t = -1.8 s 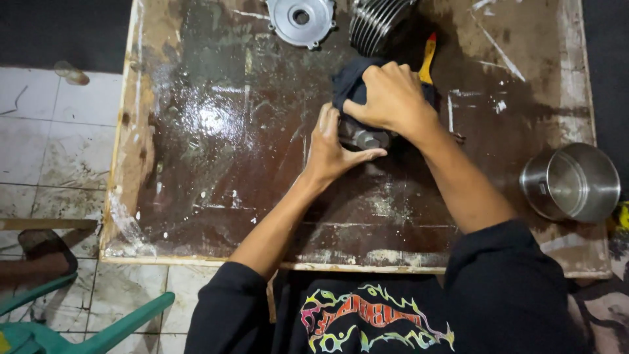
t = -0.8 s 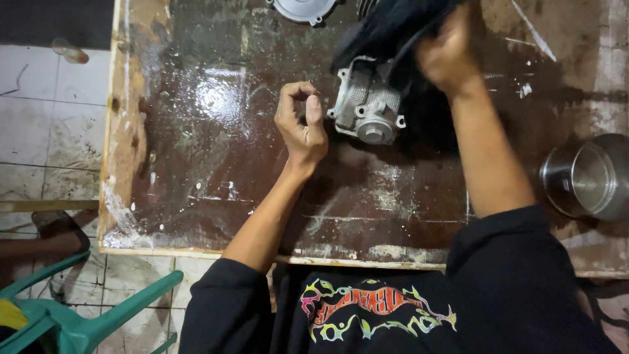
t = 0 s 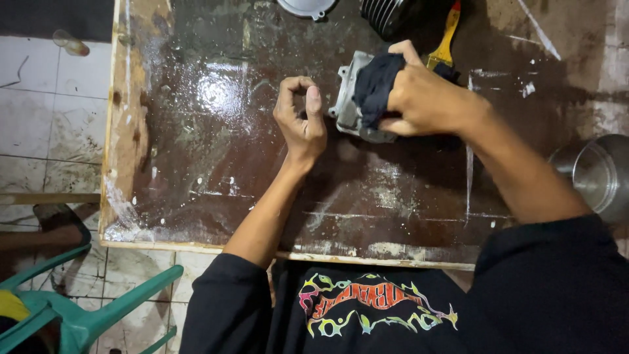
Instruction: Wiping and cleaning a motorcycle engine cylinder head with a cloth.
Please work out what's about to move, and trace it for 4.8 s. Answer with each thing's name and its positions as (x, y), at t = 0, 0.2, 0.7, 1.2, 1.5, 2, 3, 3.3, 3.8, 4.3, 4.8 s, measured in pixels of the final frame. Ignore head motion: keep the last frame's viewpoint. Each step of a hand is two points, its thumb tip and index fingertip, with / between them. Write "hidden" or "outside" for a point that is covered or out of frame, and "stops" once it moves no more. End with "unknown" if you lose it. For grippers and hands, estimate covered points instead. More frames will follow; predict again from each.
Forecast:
silver engine cylinder head: (356, 98) (356, 98) (356, 98) (356, 98) (370, 104) (382, 109) (387, 107) (379, 109) (381, 111) (362, 94) (362, 94)
dark navy cloth: (379, 87) (426, 54) (389, 83) (394, 77) (436, 56) (402, 79) (424, 111) (425, 87) (450, 104) (524, 116) (283, 115)
left hand: (312, 87)/(311, 88) (313, 89)/(314, 90) (322, 91)/(320, 91) (323, 89)/(320, 89) (349, 104)/(333, 82) (358, 109)/(337, 73) (354, 112)/(338, 78) (356, 114)/(341, 81) (354, 118)/(337, 88) (441, 175)/(429, 118) (320, 122)/(322, 103)
right hand: (378, 130)/(380, 121) (399, 115)/(392, 105) (373, 127)/(388, 112) (382, 117)/(398, 118) (482, 23)/(479, 28) (376, 74)/(394, 69) (440, 76)/(443, 95) (407, 115)/(415, 107) (443, 110)/(448, 99) (461, 153)/(531, 105) (388, 223)/(380, 213)

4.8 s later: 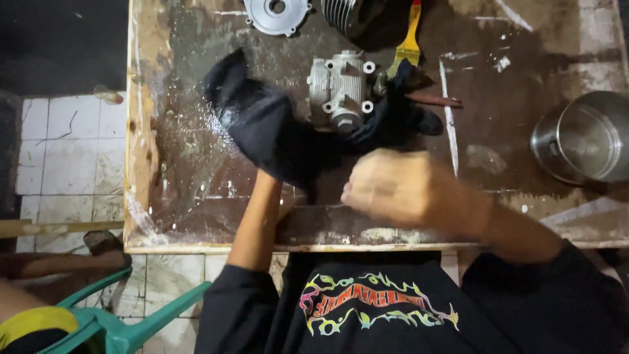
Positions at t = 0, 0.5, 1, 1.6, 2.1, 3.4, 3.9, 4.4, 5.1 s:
silver engine cylinder head: (340, 92) (339, 95) (337, 94) (338, 95) (336, 96) (347, 95) (343, 87) (338, 71) (344, 72)
dark navy cloth: (275, 128) (302, 128) (306, 129) (300, 125) (301, 139) (306, 131) (307, 125) (278, 108) (313, 124)
left hand: (310, 130)/(307, 112) (324, 118)/(327, 93) (343, 130)/(330, 104) (340, 128)/(327, 79) (318, 122)/(317, 102) (320, 88)/(328, 81) (327, 110)/(318, 76) (259, 82)/(275, 67) (332, 105)/(331, 83)
right hand: (358, 204)/(348, 195) (343, 142)/(356, 55) (343, 140)/(354, 55) (343, 140)/(355, 58) (340, 142)/(355, 61) (339, 133)/(343, 64) (338, 135)/(334, 68) (343, 106)/(332, 32) (346, 109)/(337, 37)

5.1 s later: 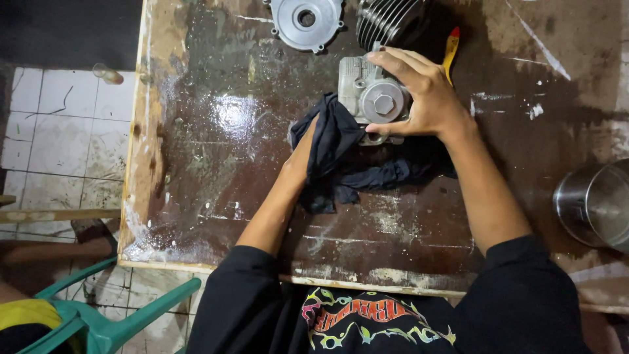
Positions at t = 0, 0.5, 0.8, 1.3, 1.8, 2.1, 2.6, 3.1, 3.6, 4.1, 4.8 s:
dark navy cloth: (330, 144) (332, 137) (326, 129) (335, 123) (349, 130) (344, 130) (346, 127) (324, 139) (324, 138) (325, 135) (325, 127)
left hand: (354, 127)/(354, 102) (353, 94)/(360, 90) (358, 102)/(361, 87) (361, 115)/(364, 69) (366, 121)/(364, 85) (357, 123)/(363, 93) (358, 109)/(363, 77) (340, 106)/(337, 91) (346, 117)/(336, 111) (349, 114)/(341, 111) (352, 101)/(349, 78)
right hand: (368, 135)/(371, 59) (364, 130)/(367, 58) (364, 131)/(368, 60) (364, 130)/(369, 57) (373, 123)/(367, 55) (368, 131)/(367, 52) (369, 126)/(370, 46) (365, 126)/(370, 46) (363, 127)/(367, 50) (365, 118)/(371, 41) (365, 118)/(373, 36)

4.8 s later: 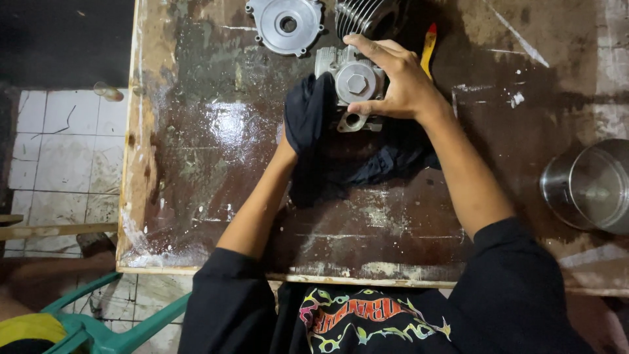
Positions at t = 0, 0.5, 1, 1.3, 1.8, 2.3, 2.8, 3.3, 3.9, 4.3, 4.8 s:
dark navy cloth: (311, 128) (321, 129) (316, 129) (319, 128) (313, 129) (317, 118) (315, 122) (214, 118) (329, 111) (329, 121) (310, 118)
left hand: (334, 100)/(330, 79) (362, 115)/(348, 92) (334, 100)/(339, 89) (345, 116)/(338, 98) (343, 108)/(342, 94) (334, 91)/(332, 74) (343, 101)/(336, 93) (249, 93)/(244, 66) (355, 112)/(352, 90) (352, 111)/(351, 97) (330, 108)/(331, 87)
right hand: (349, 116)/(350, 38) (353, 118)/(350, 39) (359, 129)/(350, 42) (353, 127)/(349, 42) (352, 126)/(349, 44) (352, 122)/(349, 39) (349, 123)/(348, 42) (350, 121)/(346, 41) (360, 118)/(355, 49) (364, 114)/(356, 50) (366, 103)/(354, 53)

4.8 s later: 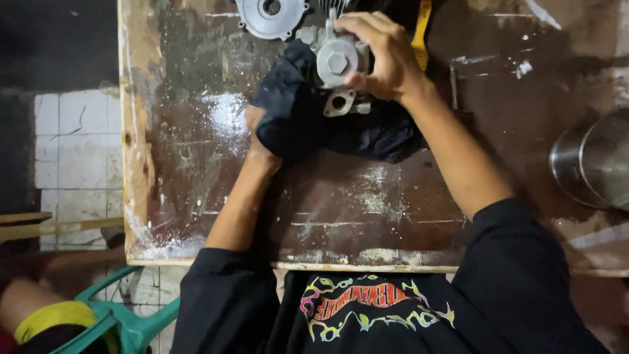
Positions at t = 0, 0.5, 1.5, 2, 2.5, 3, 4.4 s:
silver engine cylinder head: (338, 67) (325, 66) (325, 57) (325, 58) stops
dark navy cloth: (293, 106) (274, 118) (307, 115) (303, 117) (320, 124) (316, 122) (294, 120)
left hand: (314, 93)/(312, 70) (262, 81)/(259, 78) (302, 122)/(311, 114) (305, 125)/(308, 116) (317, 120)/(325, 109) (326, 104)/(329, 86) (314, 95)/(310, 85)
right hand: (350, 85)/(339, 28) (347, 76)/(336, 27) (340, 66)/(334, 19) (340, 65)/(337, 20) (345, 70)/(338, 24) (345, 65)/(337, 19) (350, 67)/(338, 24)

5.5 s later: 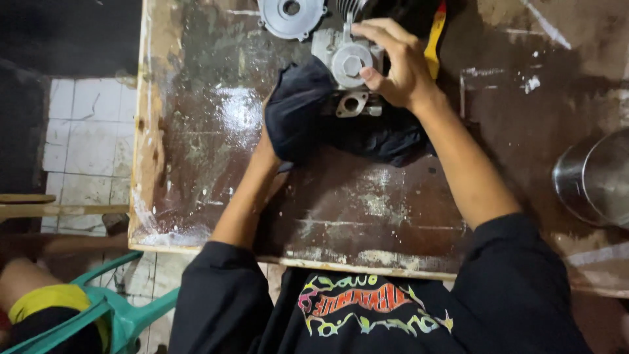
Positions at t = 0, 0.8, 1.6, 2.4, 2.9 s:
silver engine cylinder head: (348, 69) (344, 63) (348, 78) (374, 88) (357, 85)
dark navy cloth: (299, 112) (314, 120) (337, 188) (478, 180) (432, 125)
left hand: (307, 99)/(305, 76) (332, 100)/(338, 69) (356, 205)/(363, 166) (449, 168)/(443, 169) (370, 113)/(328, 81)
right hand: (365, 74)/(357, 27) (369, 59)/(359, 18) (378, 84)/(372, 30) (501, 192)/(516, 178) (438, 142)/(457, 135)

